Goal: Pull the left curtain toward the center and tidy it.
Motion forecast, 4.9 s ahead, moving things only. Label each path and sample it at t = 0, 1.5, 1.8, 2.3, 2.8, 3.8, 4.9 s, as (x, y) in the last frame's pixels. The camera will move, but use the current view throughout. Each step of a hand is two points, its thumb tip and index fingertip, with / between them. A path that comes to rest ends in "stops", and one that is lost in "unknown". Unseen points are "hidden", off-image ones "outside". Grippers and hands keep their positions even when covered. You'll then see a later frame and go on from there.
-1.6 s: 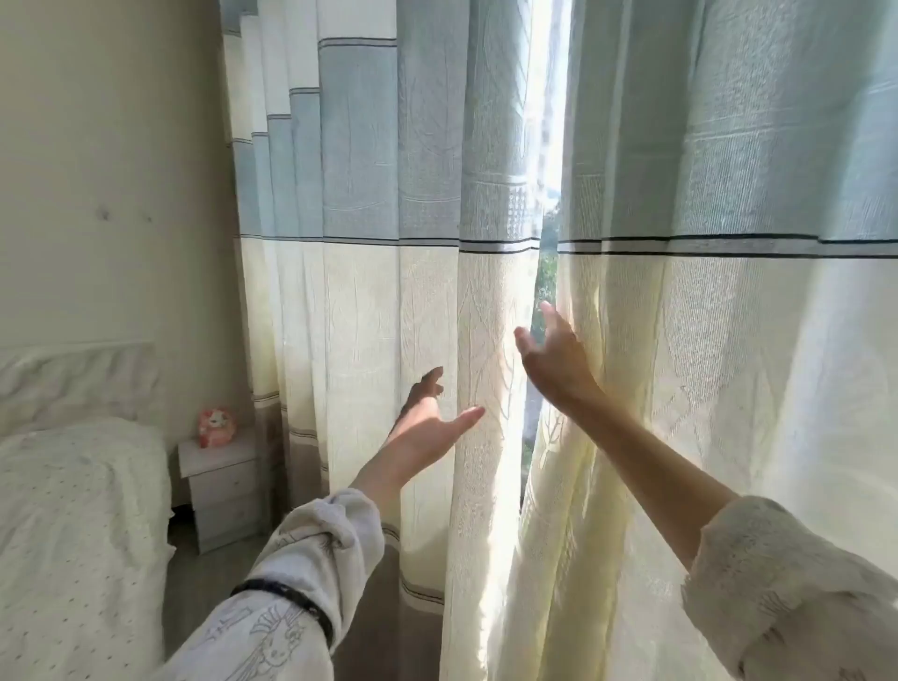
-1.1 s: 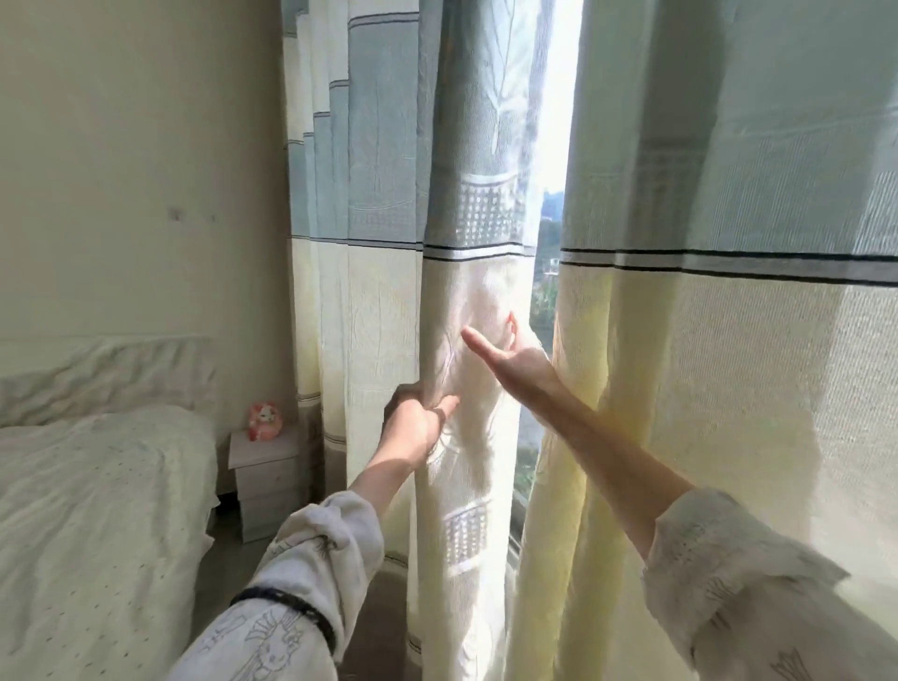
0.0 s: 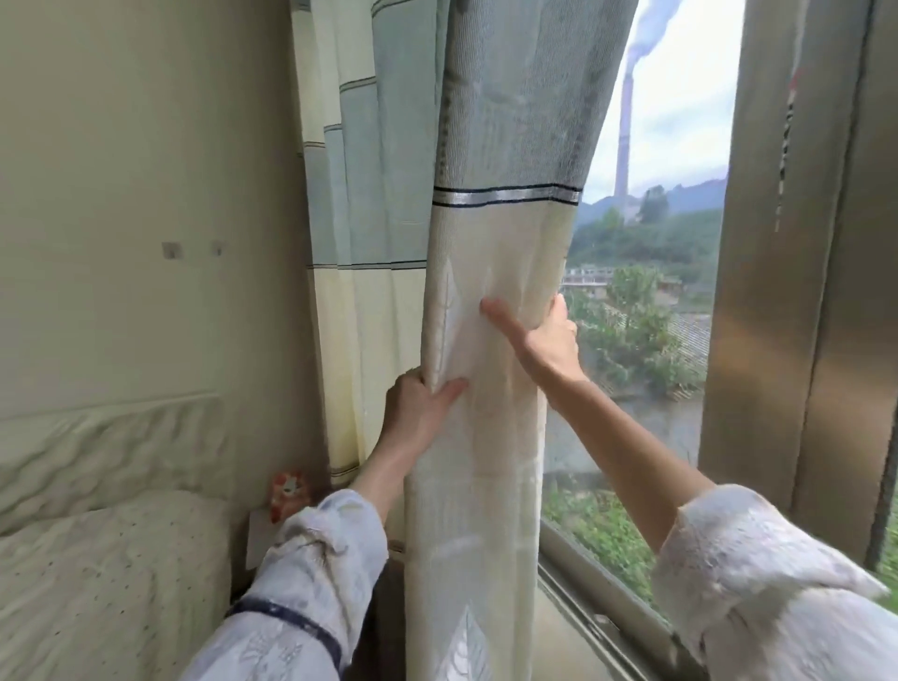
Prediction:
cream and blue-grey striped curtain: (470, 323) (335, 288) (331, 282) (330, 278) (317, 275) (312, 261) (317, 257)
left hand: (468, 377)/(450, 379) (327, 295)/(320, 296) (323, 292)/(319, 292) (322, 288)/(318, 290) (310, 286)/(306, 288) (304, 244)/(299, 244) (306, 252)/(304, 253)
right hand: (485, 299)/(537, 295) (340, 274)/(370, 265) (333, 270)/(360, 262) (331, 273)/(355, 261) (323, 266)/(341, 252) (320, 245)/(329, 253) (326, 253)/(333, 250)

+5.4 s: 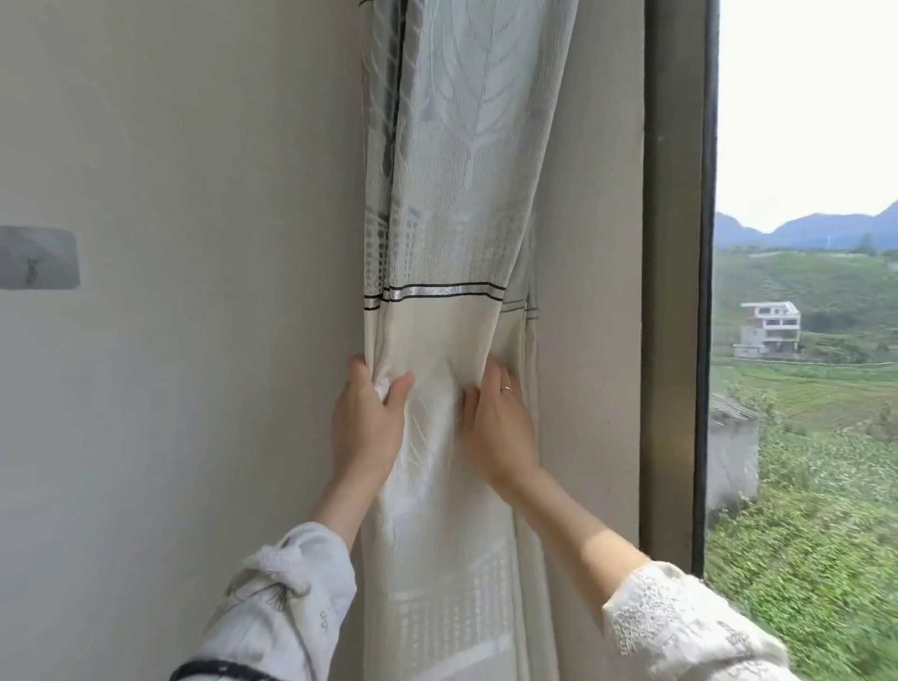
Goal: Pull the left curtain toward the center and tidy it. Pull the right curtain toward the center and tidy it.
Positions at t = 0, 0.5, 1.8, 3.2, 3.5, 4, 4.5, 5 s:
cream and blue-grey striped curtain: (442, 344) (601, 524) hidden hidden hidden hidden hidden hidden
left hand: (407, 370)/(379, 379) (525, 599)/(463, 592) unknown
right hand: (476, 390)/(478, 365) (640, 560)/(654, 457) unknown

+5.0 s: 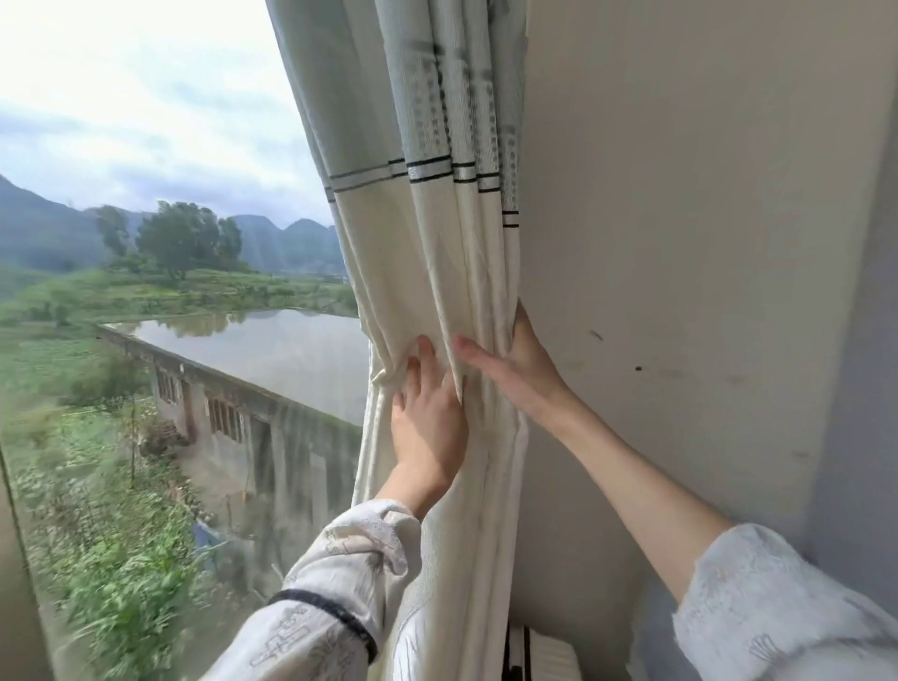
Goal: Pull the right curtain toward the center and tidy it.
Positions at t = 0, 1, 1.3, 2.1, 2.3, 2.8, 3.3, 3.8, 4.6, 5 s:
cream and blue-grey striped curtain: (442, 323) (441, 276) (455, 270) (485, 270) (488, 271) (481, 283) (459, 312) (433, 333) (387, 273) (387, 273)
left hand: (452, 383)/(435, 325) (430, 255)/(391, 208) (435, 248)/(432, 217) (481, 269)/(488, 239) (485, 273)/(493, 244) (477, 293)/(489, 264) (445, 329)/(450, 305) (408, 382)/(399, 330) unknown
right hand: (448, 335)/(485, 291) (457, 271)/(471, 262) (482, 262)/(494, 265) (512, 273)/(517, 282) (516, 277)/(520, 284) (512, 290)/(516, 290) (492, 319)/(512, 327) (464, 374)/(509, 321) outside outside

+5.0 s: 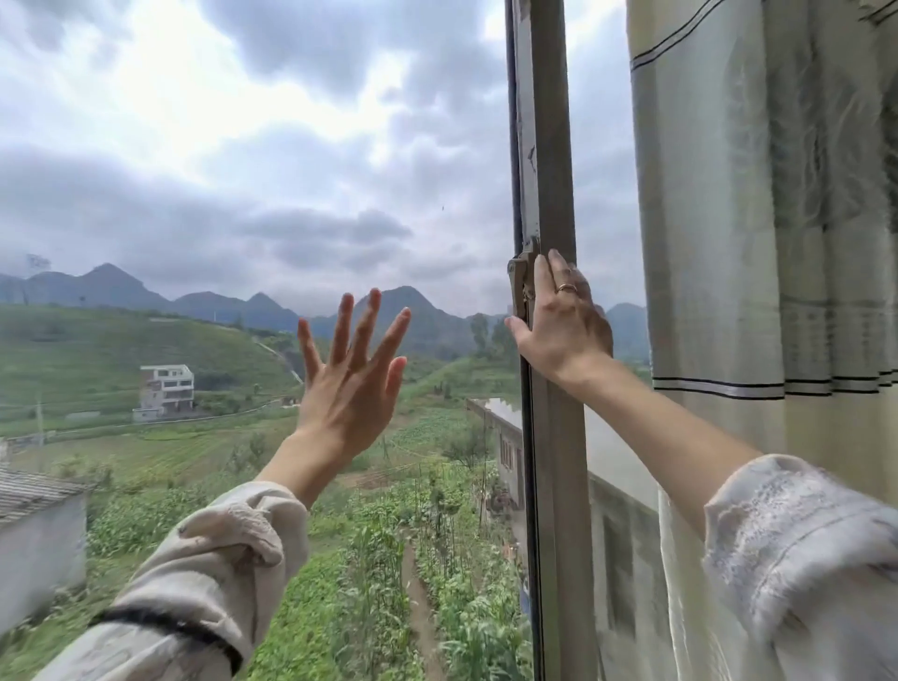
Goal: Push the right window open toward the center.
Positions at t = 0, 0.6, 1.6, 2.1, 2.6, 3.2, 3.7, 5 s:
metal-framed sliding window pane: (274, 351) (274, 351) (274, 351) (208, 411) (175, 419) (373, 412) (529, 406) (580, 418)
metal window latch: (523, 278) (512, 273) (502, 259) stops
left hand: (401, 359)/(402, 302) (381, 376)/(382, 322) (338, 420)/(345, 352) outside outside (191, 502)/(125, 443) (392, 499)/(364, 432) (463, 507)/(453, 452)
right hand: (510, 313)/(543, 250) (535, 308)/(525, 286) (413, 365)/(417, 316) outside outside (303, 454)/(295, 400) (532, 433)/(546, 386) (503, 440)/(527, 391)

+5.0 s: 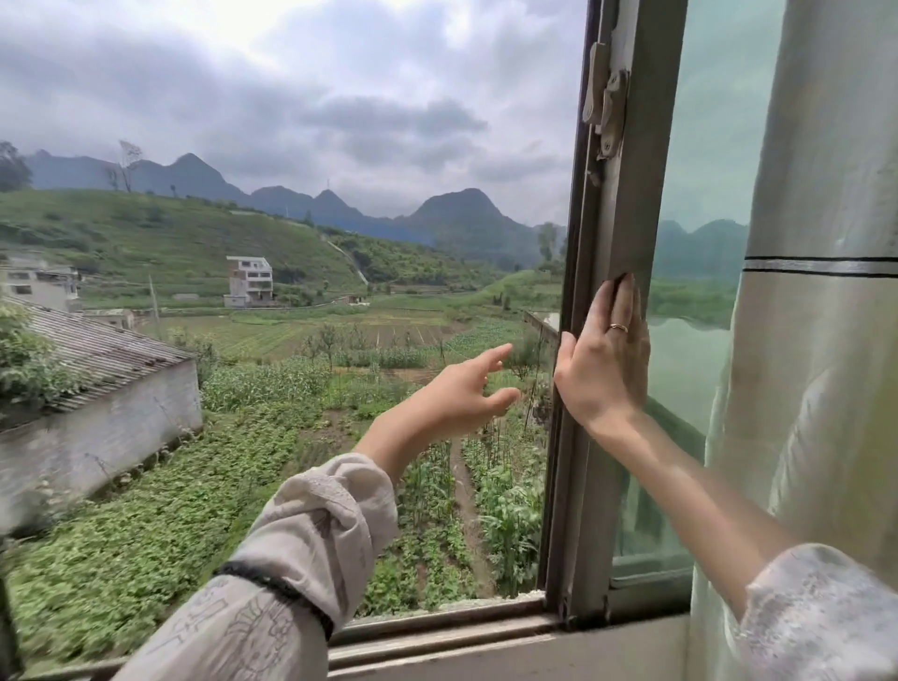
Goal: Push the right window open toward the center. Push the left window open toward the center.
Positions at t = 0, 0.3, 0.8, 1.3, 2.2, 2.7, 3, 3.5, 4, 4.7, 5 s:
metal-framed sliding window pane: (666, 309) (609, 332) hidden hidden hidden hidden hidden hidden hidden hidden hidden
left hand: (520, 390)/(515, 339) (241, 438)/(264, 415) outside unknown
right hand: (569, 332)/(604, 283) (322, 368)/(329, 352) outside outside unknown

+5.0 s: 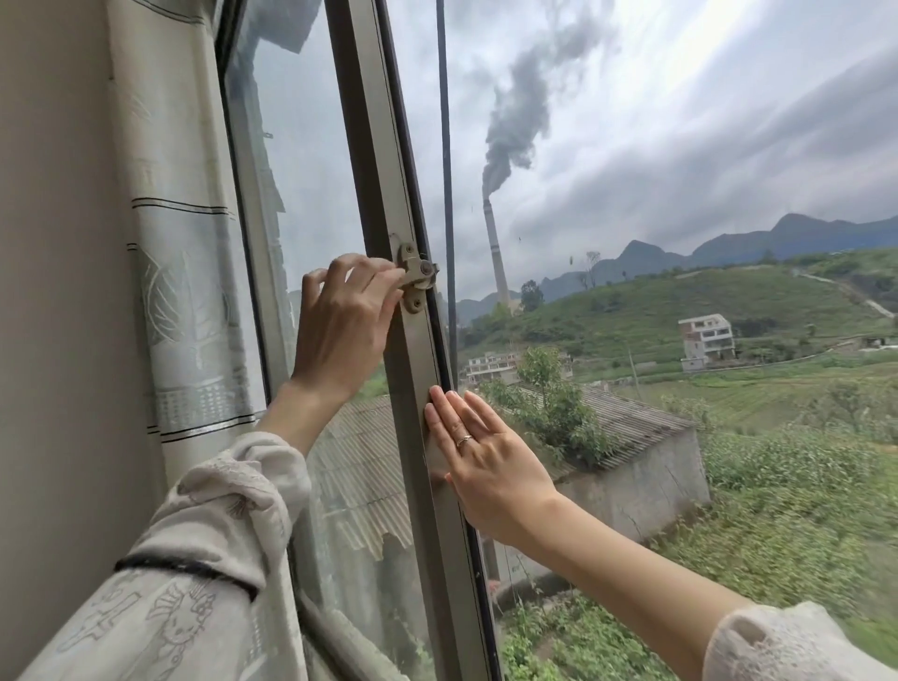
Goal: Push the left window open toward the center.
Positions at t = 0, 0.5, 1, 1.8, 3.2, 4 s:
left hand: (396, 290)/(398, 271) (400, 234)/(378, 212) (390, 463)/(403, 436) unknown
right hand: (437, 456)/(428, 393) (442, 458)/(429, 392) (452, 532)/(446, 485) unknown

